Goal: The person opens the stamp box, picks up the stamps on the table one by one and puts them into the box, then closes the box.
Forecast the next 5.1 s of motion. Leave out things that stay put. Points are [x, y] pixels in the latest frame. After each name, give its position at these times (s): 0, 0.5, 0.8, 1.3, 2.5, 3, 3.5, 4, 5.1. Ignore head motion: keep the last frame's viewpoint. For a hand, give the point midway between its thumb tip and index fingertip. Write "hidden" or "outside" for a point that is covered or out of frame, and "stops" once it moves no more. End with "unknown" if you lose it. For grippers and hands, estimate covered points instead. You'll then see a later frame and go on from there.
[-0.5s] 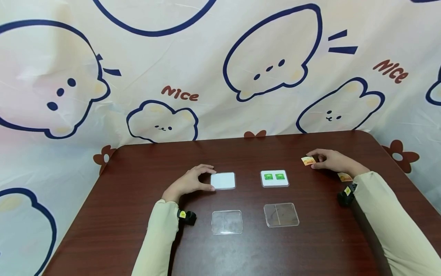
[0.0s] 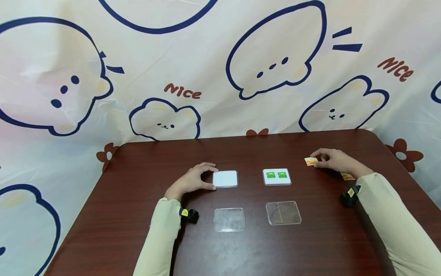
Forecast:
yellow-orange stamp: [311, 161] [310, 161] [302, 160] [281, 162] [237, 175] [228, 177] [222, 178] stops
right hand: [307, 161] [306, 162] [299, 161] [279, 164] [233, 176] [224, 177] [219, 178] stops

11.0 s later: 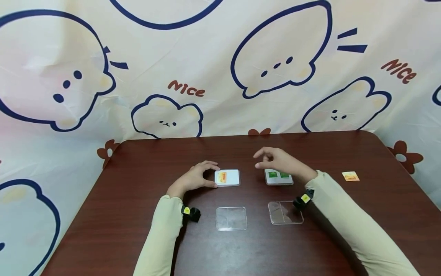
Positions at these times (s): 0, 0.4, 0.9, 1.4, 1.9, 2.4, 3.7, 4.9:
right hand: [251, 162] [283, 159] [320, 161] [344, 169] [352, 174] [348, 176] stops

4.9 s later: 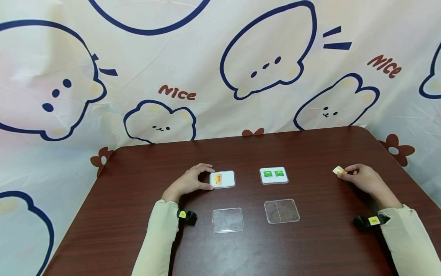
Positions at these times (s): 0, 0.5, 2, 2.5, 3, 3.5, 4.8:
yellow-orange stamp: [339, 171] [337, 170] [263, 155] [239, 167] [231, 175] stops
right hand: [338, 172] [335, 171] [262, 157] [237, 168] [228, 176] [226, 178] [225, 206]

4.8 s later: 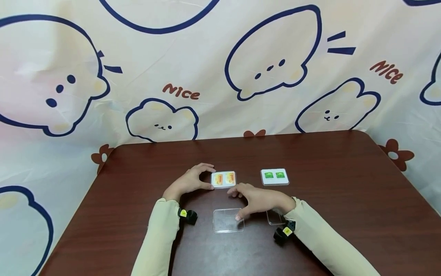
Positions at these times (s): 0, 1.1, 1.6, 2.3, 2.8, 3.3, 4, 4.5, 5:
clear plastic box lid: [229, 220] [228, 219] [228, 216] [229, 186] [225, 179] stops
right hand: [227, 206] [230, 219] [230, 214] [230, 185] [227, 180] [225, 179] stops

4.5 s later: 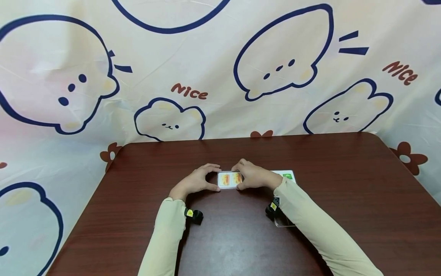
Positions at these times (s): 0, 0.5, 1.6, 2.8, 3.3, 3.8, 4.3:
clear plastic box lid: [285, 220] [285, 220] [285, 220] [291, 215] [290, 215] [289, 213] [288, 186]
left hand: [217, 180] [217, 180] [232, 167] [268, 176] stops
right hand: [229, 179] [230, 179] [258, 179] [290, 215] [289, 215] [289, 211] [287, 187]

